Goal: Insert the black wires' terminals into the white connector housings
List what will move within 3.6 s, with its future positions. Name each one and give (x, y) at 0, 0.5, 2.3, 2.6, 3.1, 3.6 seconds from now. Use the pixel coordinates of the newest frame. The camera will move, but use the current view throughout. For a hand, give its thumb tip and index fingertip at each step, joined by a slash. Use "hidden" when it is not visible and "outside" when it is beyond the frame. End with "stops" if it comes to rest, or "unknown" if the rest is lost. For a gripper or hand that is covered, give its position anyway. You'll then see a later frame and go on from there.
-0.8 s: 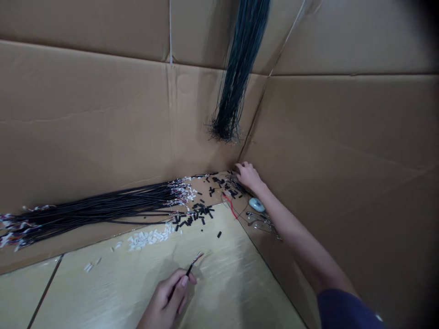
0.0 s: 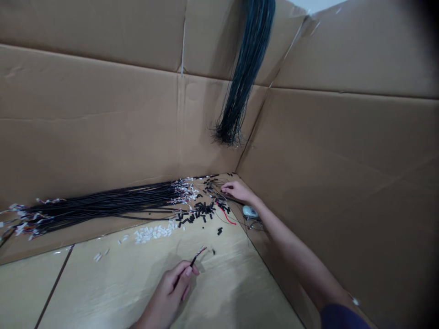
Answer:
black cable with exposed wire tips: (193, 262) (202, 279) (178, 246) (176, 246) (207, 235) (190, 315)
tangle of thin dark wires: (219, 187) (224, 189) (318, 113) (406, 101) hidden hidden
left hand: (194, 267)/(199, 279) (214, 316)/(208, 283) (214, 230)/(213, 230) (211, 227)/(210, 221) (229, 238)/(221, 225) (220, 326)/(211, 305)
right hand: (222, 191)/(221, 188) (227, 197)/(226, 194) (323, 104)/(307, 106) (400, 81)/(381, 86) unknown

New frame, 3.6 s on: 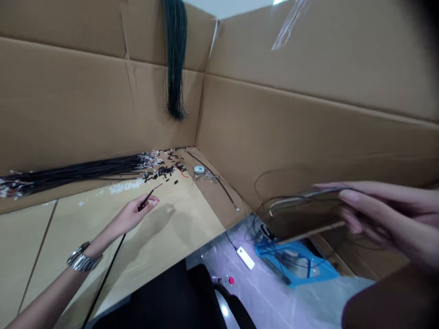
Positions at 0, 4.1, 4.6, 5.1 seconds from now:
black cable with exposed wire tips: (143, 203) (143, 216) stops
few thin dark wire strands: hidden (192, 149) (195, 147) (194, 125)
left hand: (157, 201)/(158, 203) (150, 217)/(153, 219) stops
right hand: (332, 192)/(316, 181) (190, 153)/(191, 152) (191, 150)/(192, 149) (190, 133)/(191, 133)

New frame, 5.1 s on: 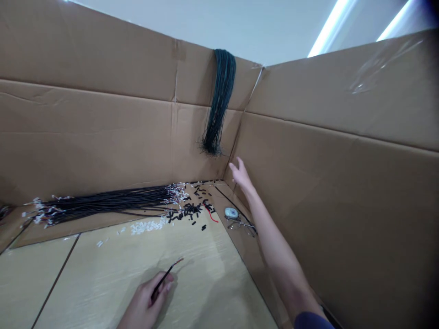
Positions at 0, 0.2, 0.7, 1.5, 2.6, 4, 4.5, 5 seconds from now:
few thin dark wire strands: (230, 162) (217, 167) (352, 157) hidden hidden hidden hidden hidden
right hand: (224, 170)/(225, 169) (216, 163)/(216, 164) (390, 105)/(362, 139) outside unknown

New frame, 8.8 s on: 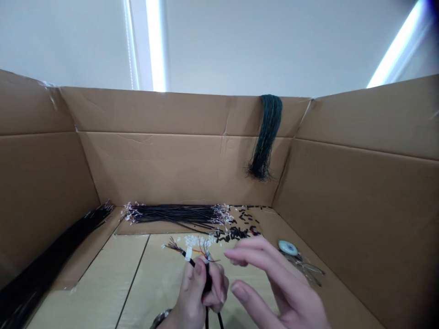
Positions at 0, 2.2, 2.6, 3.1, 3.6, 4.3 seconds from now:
black cable with exposed wire tips: (207, 288) (196, 284) (213, 311) (207, 290) (201, 287) (196, 303)
black cable with white label: (197, 268) (253, 286) (353, 256) (340, 283) stops
bunch of small black sleeves: (246, 218) (246, 218) (246, 218) (246, 218) (244, 217) (244, 231)
left hand: (197, 260)/(213, 302) (212, 231)/(219, 244) (244, 267)/(250, 283) (219, 237)/(221, 242) (211, 262)/(213, 271) (211, 265)/(213, 271)
right hand: (238, 291)/(230, 268) outside (341, 253)/(340, 249) (274, 245)/(273, 240) (241, 209)/(241, 206) (247, 228)/(247, 224)

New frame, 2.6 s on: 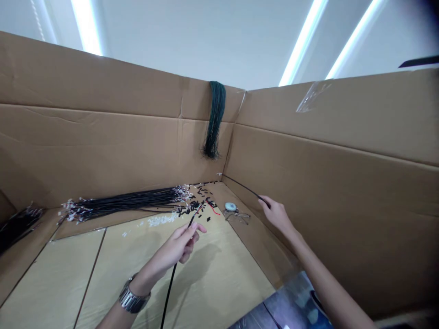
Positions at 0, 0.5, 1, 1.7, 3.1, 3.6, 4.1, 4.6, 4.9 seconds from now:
black cable with exposed wire tips: (176, 260) (171, 249) (167, 254) (163, 267) (157, 279) stops
black cable with white label: (264, 201) (258, 219) stops
short red wire: (213, 209) (213, 209) (213, 209) hidden (216, 189) (214, 195) stops
bunch of small black sleeves: (203, 191) (203, 191) (202, 190) (202, 202) stops
left hand: (198, 222)/(203, 233) (179, 207)/(181, 211) (175, 232)/(177, 238) (174, 234)/(177, 239) (173, 239)/(178, 242) stops
right hand: (257, 199)/(257, 198) (222, 207)/(222, 203) (199, 186)/(199, 183) (204, 199)/(204, 197) (223, 191)/(225, 188) (223, 196)/(224, 194) (208, 201)/(208, 199) (211, 201)/(213, 199) (207, 208)/(208, 206)

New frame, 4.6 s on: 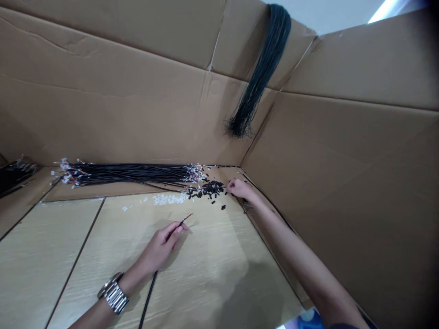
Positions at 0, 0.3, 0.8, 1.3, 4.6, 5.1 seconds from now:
left hand: (183, 228)/(187, 230) (182, 228)/(187, 230) (183, 228)/(187, 230) (182, 227)/(188, 229) (187, 236)/(188, 239) (184, 235)/(181, 246)
right hand: (227, 187)/(228, 185) (221, 194)/(222, 192) (221, 193)/(222, 191) unknown

